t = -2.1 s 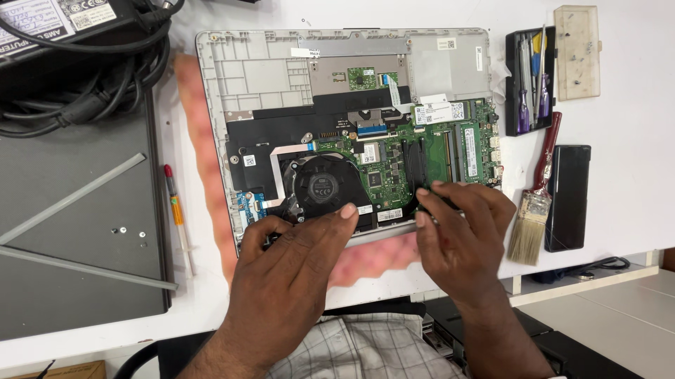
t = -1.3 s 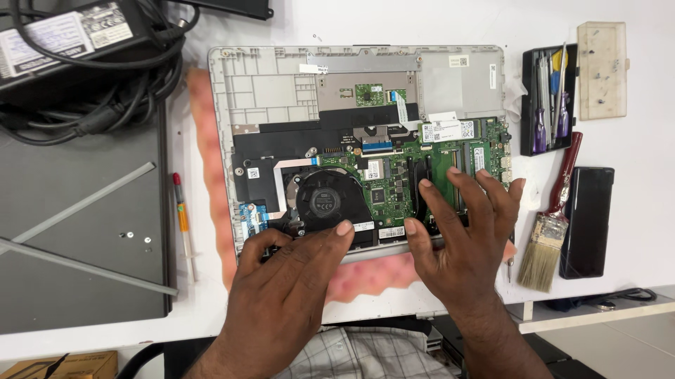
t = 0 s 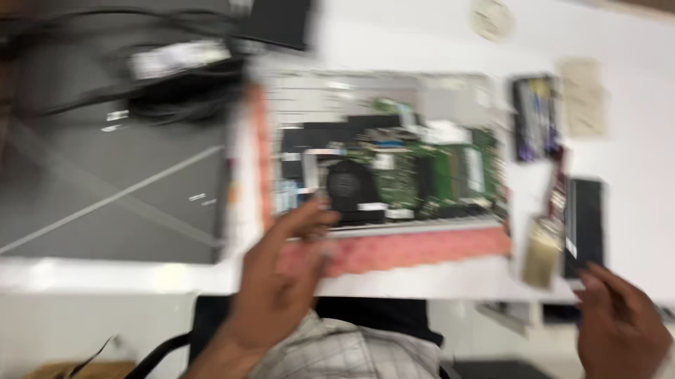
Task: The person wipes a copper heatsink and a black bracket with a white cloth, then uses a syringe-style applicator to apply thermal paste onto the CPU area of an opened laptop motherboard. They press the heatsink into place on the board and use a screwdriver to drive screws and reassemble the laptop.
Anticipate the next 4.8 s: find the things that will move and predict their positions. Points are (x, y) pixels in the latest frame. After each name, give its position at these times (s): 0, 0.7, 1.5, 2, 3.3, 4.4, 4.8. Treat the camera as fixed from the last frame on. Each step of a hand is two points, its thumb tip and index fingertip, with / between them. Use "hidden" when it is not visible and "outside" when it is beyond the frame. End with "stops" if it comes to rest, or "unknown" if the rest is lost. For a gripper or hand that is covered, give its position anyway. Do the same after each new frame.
black screwdriver set case: (535, 118) (535, 118) (535, 118) (535, 118) (535, 118) (570, 121) (604, 153)
crumpled white cloth: hidden hidden hidden hidden hidden (522, 126) (531, 114)
left hand: (321, 254)/(314, 204) (185, 279)/(151, 255) (348, 304)/(329, 250) (308, 315)/(290, 266) (261, 258)/(249, 220) (534, 144)/(531, 98) (526, 124)/(565, 73)
right hand: (591, 279)/(593, 272) (452, 219)/(457, 163) (447, 181)/(446, 162) (524, 187)/(521, 175) (474, 330)/(471, 321) (528, 149)/(603, 107) (559, 176)/(639, 147)

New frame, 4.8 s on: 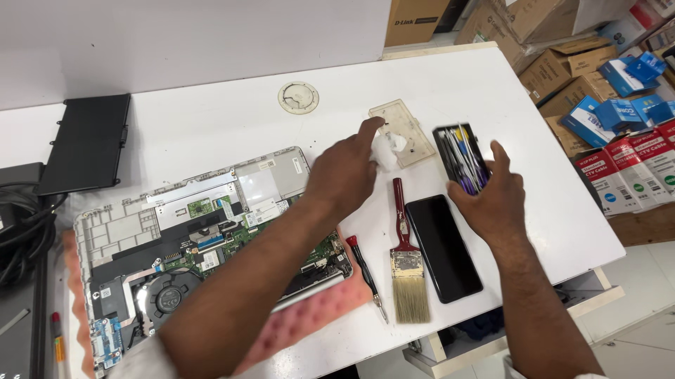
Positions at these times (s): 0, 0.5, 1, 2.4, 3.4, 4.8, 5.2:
black screwdriver set case: (462, 158) (465, 176) stops
crumpled white cloth: (387, 148) (364, 227) (370, 284) (384, 296) (423, 267) (385, 295) (369, 253)
left hand: (376, 162)/(382, 112) (342, 261)/(351, 232) (349, 321)/(354, 303) (361, 365)/(357, 332) (287, 365)/(322, 306) (346, 374)/(364, 331) (346, 335)/(354, 293)
right hand: (447, 187)/(493, 141) (390, 254)/(383, 212) (388, 290)/(378, 272) (402, 305)/(385, 276) (437, 281)/(430, 260) (391, 305)/(383, 278) (394, 254)/(380, 227)

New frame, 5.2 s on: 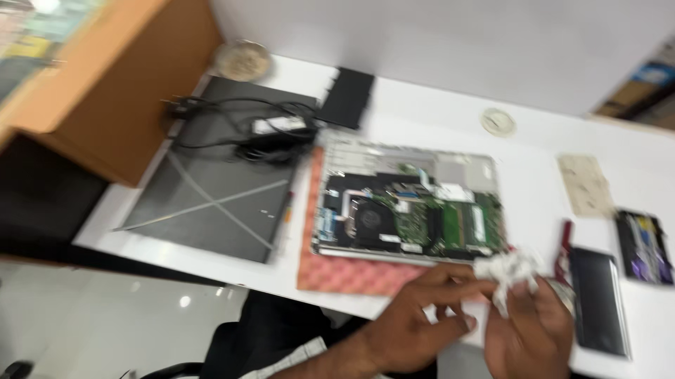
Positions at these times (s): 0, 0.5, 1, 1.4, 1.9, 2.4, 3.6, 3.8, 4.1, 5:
black screwdriver set case: (644, 246) (644, 246) (644, 246) (644, 246) (644, 246) (644, 246) (644, 246) (644, 246) (644, 246) (599, 213)
crumpled white cloth: (506, 273) (477, 287) (474, 274) (479, 290) (513, 284) (477, 293) (513, 300) (501, 283) (509, 240) (530, 194)
left hand: (462, 324)/(486, 295) (423, 318)/(451, 295) (438, 342)/(462, 296) (450, 363)/(475, 314) (407, 316)/(437, 306) (395, 307)/(397, 309) (418, 285)/(447, 294) (457, 309)/(458, 275) (510, 256)/(480, 212) (524, 186)/(518, 172)
right hand: (525, 288)/(517, 260) (482, 306)/(472, 285) (492, 292)/(472, 267) (499, 307)/(477, 282) (533, 302)/(502, 278) (504, 311)/(486, 290) (532, 312)/(516, 291) (513, 300)/(501, 281) (510, 255)/(500, 257) (558, 236)/(634, 213)

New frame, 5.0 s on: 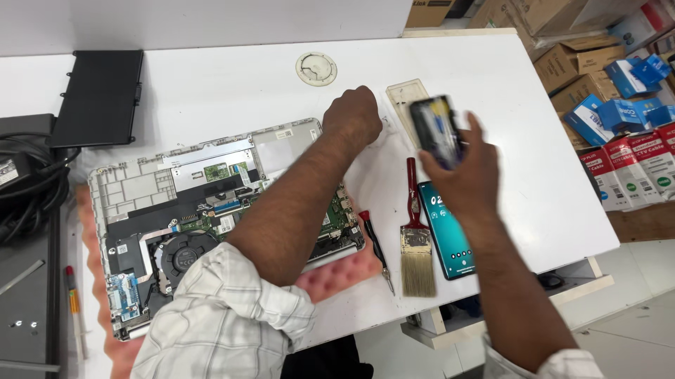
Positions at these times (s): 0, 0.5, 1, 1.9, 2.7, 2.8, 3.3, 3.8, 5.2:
black screwdriver set case: (438, 132) (378, 127) (347, 130) stops
crumpled white cloth: (384, 126) (346, 126) stops
black screwdriver with red cap: (376, 248) (376, 248) (359, 258) hidden (363, 269) (300, 310) outside outside (228, 266)
small dark metal screw: (12, 330) (12, 330) (12, 330) hidden (116, 343) (160, 336) (224, 343) (226, 339) (273, 292)
left hand: (375, 121)/(367, 108) (316, 102)/(302, 65) (92, 357)/(67, 320) (78, 310)/(77, 296) (161, 333)/(146, 318) (205, 331)/(191, 306) (257, 336)/(240, 286) (265, 333)/(248, 286) (294, 304)/(276, 259)
right hand: (420, 157)/(469, 113) (373, 145)/(413, 102) (416, 238)/(420, 191) unknown

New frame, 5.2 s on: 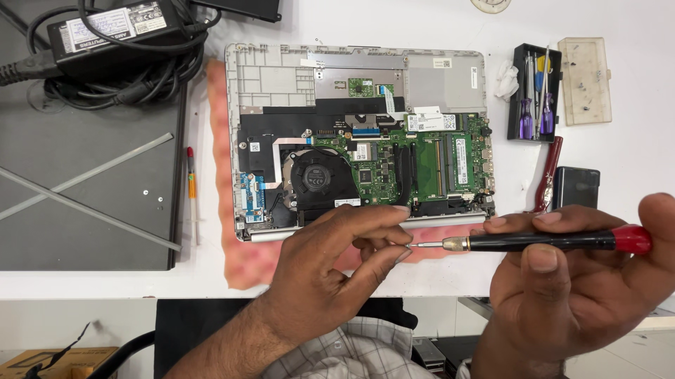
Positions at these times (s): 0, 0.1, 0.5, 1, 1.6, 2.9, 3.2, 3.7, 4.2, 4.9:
black screwdriver with red cap: (538, 242) (541, 246) (543, 147) (493, 128) (482, 120) (488, 109) (498, 101) (530, 113) (536, 186) (493, 299)
small dark metal screw: (408, 245) (408, 245) (443, 153) (419, 146) (420, 145) (425, 140) hidden hidden hidden hidden
small silver screw: (146, 193) (146, 193) (146, 193) (146, 193) (146, 193) (146, 193) (146, 193) hidden hidden (339, 267)
left hand: (398, 256)/(401, 208) (399, 255)/(401, 206) (316, 236)/(298, 198) (162, 236)/(118, 217) (70, 241)/(43, 224) (87, 221)/(59, 202) (130, 200)/(121, 186) (163, 194)/(166, 179) (164, 191)/(166, 179) (333, 260)/(343, 258)
right hand: (542, 248)/(644, 222) (542, 251)/(650, 225) (530, 160)/(616, 125) (481, 136)/(537, 93) (465, 127)/(509, 79) (470, 119)/(511, 65) (471, 114)/(512, 53) (518, 129)/(526, 118) (526, 192)/(534, 190) (456, 293)/(495, 258)

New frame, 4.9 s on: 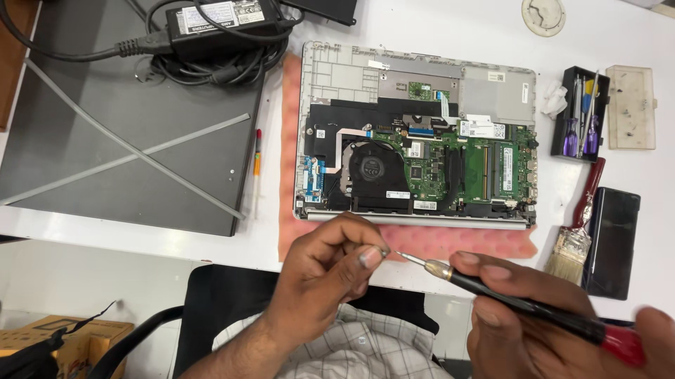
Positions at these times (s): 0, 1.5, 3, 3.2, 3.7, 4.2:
black screwdriver with red cap: (527, 305) (547, 226) (504, 192) (505, 181) (506, 184) (523, 179)
small silver screw: (384, 253) (450, 201) (445, 192) (444, 192) (446, 193) (449, 189)
left hand: (370, 251)/(379, 252) (316, 230)/(323, 214) (419, 278)/(418, 215) (415, 279)/(411, 216) (256, 212)/(246, 174) (227, 188)/(227, 169)
right hand: (489, 297)/(533, 266) (509, 225)/(613, 218) (480, 201)/(530, 155) (480, 190)/(530, 142) (478, 193)/(529, 148) (496, 185)/(540, 148)

